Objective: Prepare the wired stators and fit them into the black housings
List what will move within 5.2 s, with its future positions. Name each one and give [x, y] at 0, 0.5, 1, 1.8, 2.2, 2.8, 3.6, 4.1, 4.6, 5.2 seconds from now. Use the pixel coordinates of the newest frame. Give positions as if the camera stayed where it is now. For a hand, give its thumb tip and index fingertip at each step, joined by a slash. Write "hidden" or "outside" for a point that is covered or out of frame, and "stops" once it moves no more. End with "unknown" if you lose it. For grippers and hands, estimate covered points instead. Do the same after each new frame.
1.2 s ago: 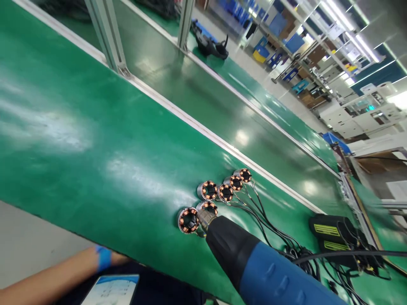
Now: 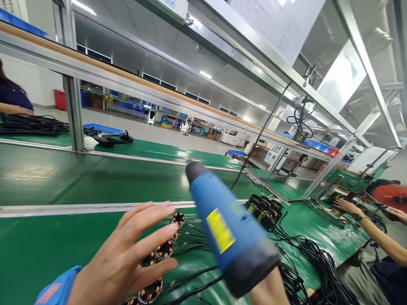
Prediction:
blue heat gun: [228, 227] [208, 88] hidden hidden hidden hidden hidden hidden hidden hidden
wired copper-coil stator: [130, 302] hidden hidden outside outside outside stops
wired copper-coil stator: [150, 291] [150, 291] [150, 291] [150, 291] [150, 291] [144, 296] outside stops
wired copper-coil stator: [146, 263] [146, 263] [146, 263] [146, 263] [146, 263] [146, 263] [148, 261] [141, 281] stops
right hand: [233, 258]/[234, 234] [224, 98]/[228, 95] [172, 248]/[166, 244] outside outside [166, 266]/[164, 293] [183, 246]/[177, 251] [158, 274]/[158, 287] [167, 268]/[165, 278] [180, 239]/[179, 256]

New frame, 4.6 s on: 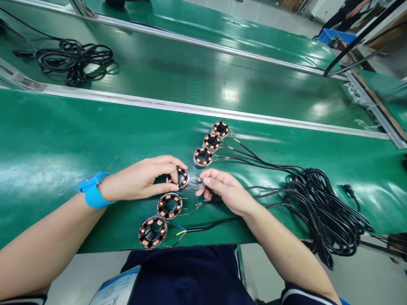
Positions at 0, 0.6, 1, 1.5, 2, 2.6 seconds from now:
wired copper-coil stator: [203, 158] [206, 156] [199, 164] [194, 167] stops
wired copper-coil stator: [212, 142] [212, 142] [212, 142] [213, 141] [208, 153] [205, 153]
left hand: [178, 188]/[177, 184] [206, 163]/[211, 166] [198, 167]/[207, 177] [213, 147]/[218, 151] [200, 153]/[212, 167] [223, 136]/[223, 138]
right hand: [204, 177]/[202, 180] [219, 151]/[217, 164] [222, 160]/[220, 162] [230, 144]/[222, 145] [226, 147]/[222, 156] [234, 126]/[230, 136]

